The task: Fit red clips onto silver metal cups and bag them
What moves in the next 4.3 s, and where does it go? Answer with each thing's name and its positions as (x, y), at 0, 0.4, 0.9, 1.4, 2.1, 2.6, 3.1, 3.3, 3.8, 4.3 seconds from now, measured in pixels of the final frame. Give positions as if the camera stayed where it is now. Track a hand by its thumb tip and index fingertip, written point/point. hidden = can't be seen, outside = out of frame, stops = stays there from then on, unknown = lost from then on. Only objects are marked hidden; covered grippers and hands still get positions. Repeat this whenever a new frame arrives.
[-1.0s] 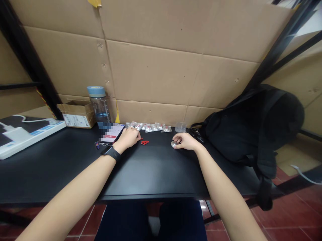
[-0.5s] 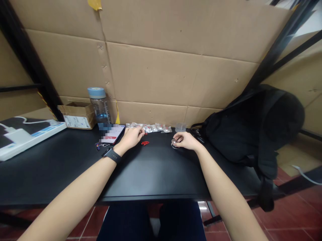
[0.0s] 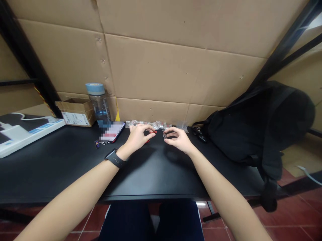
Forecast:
silver metal cup: (165, 135) (162, 133) (160, 134) (162, 133) (161, 135) (159, 140) (158, 141) (158, 142) (162, 145) (163, 147)
red clip: (153, 132) (156, 131) (157, 133) (160, 133) (159, 135) (161, 140) (161, 140) (162, 141) (164, 144) (165, 144)
left hand: (155, 134)/(154, 132) (158, 132)/(158, 132) (159, 133)/(159, 134) (158, 132)/(158, 133) (160, 136)/(160, 136) (160, 142)/(161, 134) (160, 148)/(160, 139) (160, 148)/(160, 140) (146, 135)/(147, 135) (144, 139)/(144, 140)
right hand: (165, 141)/(165, 133) (162, 139)/(165, 129) (160, 140)/(164, 130) (165, 133)/(165, 128) (162, 137)/(164, 130) (164, 140)/(161, 132) (165, 140)/(161, 133) (166, 140)/(162, 134) (167, 142)/(163, 137) (171, 142)/(167, 137)

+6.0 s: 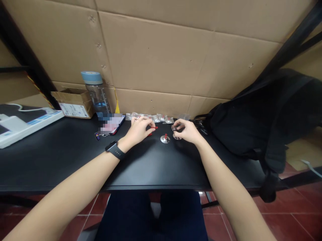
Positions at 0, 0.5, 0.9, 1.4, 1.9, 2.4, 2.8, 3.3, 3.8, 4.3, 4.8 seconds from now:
silver metal cup: (165, 139) (165, 139) (165, 139) (165, 139) (165, 139) (165, 139) (165, 139) (165, 139) (164, 138) (161, 130) (162, 129)
silver metal cup: (174, 130) (166, 124) (162, 126) (162, 125) (162, 124) (161, 126) (160, 133) (156, 134) (158, 132) (159, 129) (160, 128)
red clip: (166, 137) (166, 137) (166, 137) (166, 137) (166, 137) (166, 137) (166, 136) (166, 136) (167, 136) (163, 130) (164, 129)
red clip: (155, 127) (161, 125) (160, 127) (160, 126) (162, 125) (163, 126) (163, 133) (159, 133) (155, 132) (156, 127) (158, 128)
left hand: (154, 128)/(154, 128) (159, 125)/(160, 126) (159, 126)/(160, 126) (159, 125)/(160, 126) (160, 124)/(160, 125) (157, 121)/(158, 121) (161, 135)/(161, 133) (160, 135)/(160, 135) (156, 130)/(157, 133) (157, 127)/(157, 129) (158, 127)/(158, 128)
right hand: (176, 133)/(175, 128) (167, 131)/(171, 122) (162, 133)/(168, 124) (162, 133)/(168, 125) (164, 127)/(169, 122) (164, 127)/(168, 122) (164, 130)/(164, 127) (164, 133)/(162, 129) (168, 137)/(166, 138) (163, 129)/(164, 130) (162, 128)/(163, 126)

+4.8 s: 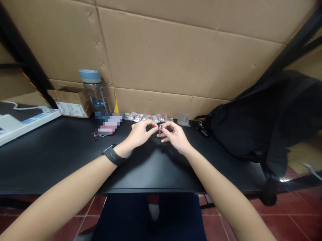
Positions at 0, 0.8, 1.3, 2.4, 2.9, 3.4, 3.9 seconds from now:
silver metal cup: (161, 130) (182, 122) (189, 128) (188, 128) (169, 133) (169, 134) (171, 137)
silver metal cup: (159, 129) (180, 122) (188, 128) (187, 128) (169, 133) (168, 134) (169, 137)
red clip: (164, 131) (185, 124) hidden hidden (173, 134) (172, 136) (173, 139)
red clip: (157, 129) (178, 123) hidden hidden hidden (165, 136) (168, 139)
small clear plastic bag: (183, 121) (183, 121) (183, 121) (184, 132) (164, 138) (160, 136) (162, 138)
left hand: (158, 128)/(158, 129) (155, 131)/(156, 128) (155, 132)/(156, 130) (155, 132)/(156, 132) (160, 137)/(160, 127) (153, 133)/(154, 126) (155, 141)/(156, 141)
right hand: (162, 129)/(163, 127) (178, 127)/(180, 116) (188, 131)/(185, 123) (186, 129)/(185, 125) (167, 137)/(164, 129) (167, 141)/(164, 130) (169, 145)/(163, 132)

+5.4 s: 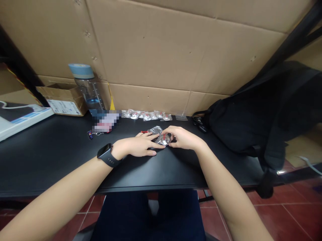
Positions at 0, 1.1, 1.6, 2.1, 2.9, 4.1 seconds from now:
silver metal cup: (165, 139) (160, 135) (158, 134) (159, 129) stops
silver metal cup: (164, 139) (159, 135) (156, 134) stops
small clear plastic bag: (159, 136) (161, 138) (161, 136) (159, 129) (159, 131) (157, 131)
left hand: (155, 154)/(165, 148) (158, 153)/(163, 147) (154, 137)/(159, 132) (153, 131)/(152, 131) (154, 133)/(157, 129) (153, 132)/(155, 123)
right hand: (170, 144)/(162, 137) (161, 134)/(161, 126) (167, 134)/(165, 129) (165, 131)/(166, 133) (163, 133)/(160, 128) (162, 134)/(163, 132)

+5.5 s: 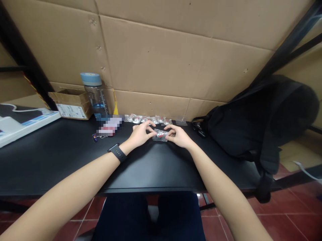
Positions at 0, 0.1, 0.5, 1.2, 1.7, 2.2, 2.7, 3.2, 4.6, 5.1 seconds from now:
silver metal cup: (161, 136) (160, 136) (161, 134) (159, 136) (162, 135) (141, 122) hidden hidden hidden hidden
silver metal cup: (159, 136) (159, 136) (159, 134) (158, 136) (160, 135) (140, 122) hidden hidden hidden hidden
red clip: hidden hidden hidden hidden hidden (146, 135) (146, 135) (146, 135) (147, 136) (147, 124)
small clear plastic bag: (160, 135) (160, 135) (159, 134) (159, 136) (161, 135) (141, 122) (140, 120) (141, 119) hidden hidden
small clear plastic bag: (182, 123) (182, 123) (182, 123) (182, 123) (182, 123) (182, 123) (182, 123) (180, 125) (157, 132) (157, 132)
left hand: (157, 133)/(155, 127) (156, 132)/(155, 126) (158, 131)/(156, 124) (155, 135)/(156, 126) (156, 136)/(157, 128) (140, 121)/(139, 115) (138, 121)/(137, 117) (140, 122)/(142, 123) (146, 135)/(145, 136) (145, 124)/(144, 125)
right hand: (166, 138)/(165, 130) (165, 139)/(164, 132) (163, 141)/(162, 136) (164, 139)/(163, 131) (165, 137)/(164, 126) (171, 132)/(172, 120) (180, 132)/(179, 129) (180, 131)/(179, 125) (174, 144)/(170, 131) (176, 142)/(173, 134)

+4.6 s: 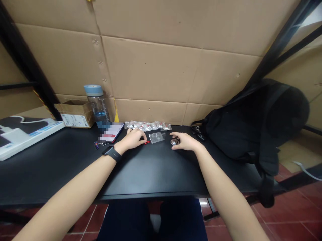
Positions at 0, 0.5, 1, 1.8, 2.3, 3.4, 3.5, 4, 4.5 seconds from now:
silver metal cup: (175, 142) (175, 142) (172, 137) (158, 134) (159, 134) (161, 150) stops
red clip: (147, 142) (146, 130) (152, 132) (156, 134) (157, 134) (163, 148) stops
red clip: (148, 143) (148, 143) (148, 143) (148, 143) (148, 143) (148, 143) (148, 143) (146, 142) (146, 131)
left hand: (146, 140)/(145, 142) (145, 130)/(144, 131) (152, 132)/(152, 133) (157, 134)/(159, 134) (157, 132)/(157, 133) (149, 138)/(148, 138) (149, 141)/(147, 141) (142, 140)/(143, 143) (144, 132)/(145, 131)
right hand: (173, 148)/(170, 136) (175, 146)/(172, 139) (173, 141)/(171, 130) (159, 141)/(162, 130) (160, 135)/(159, 133) (163, 145)/(163, 146) (164, 145)/(164, 145) (173, 139)/(176, 139) (175, 147)/(176, 141)

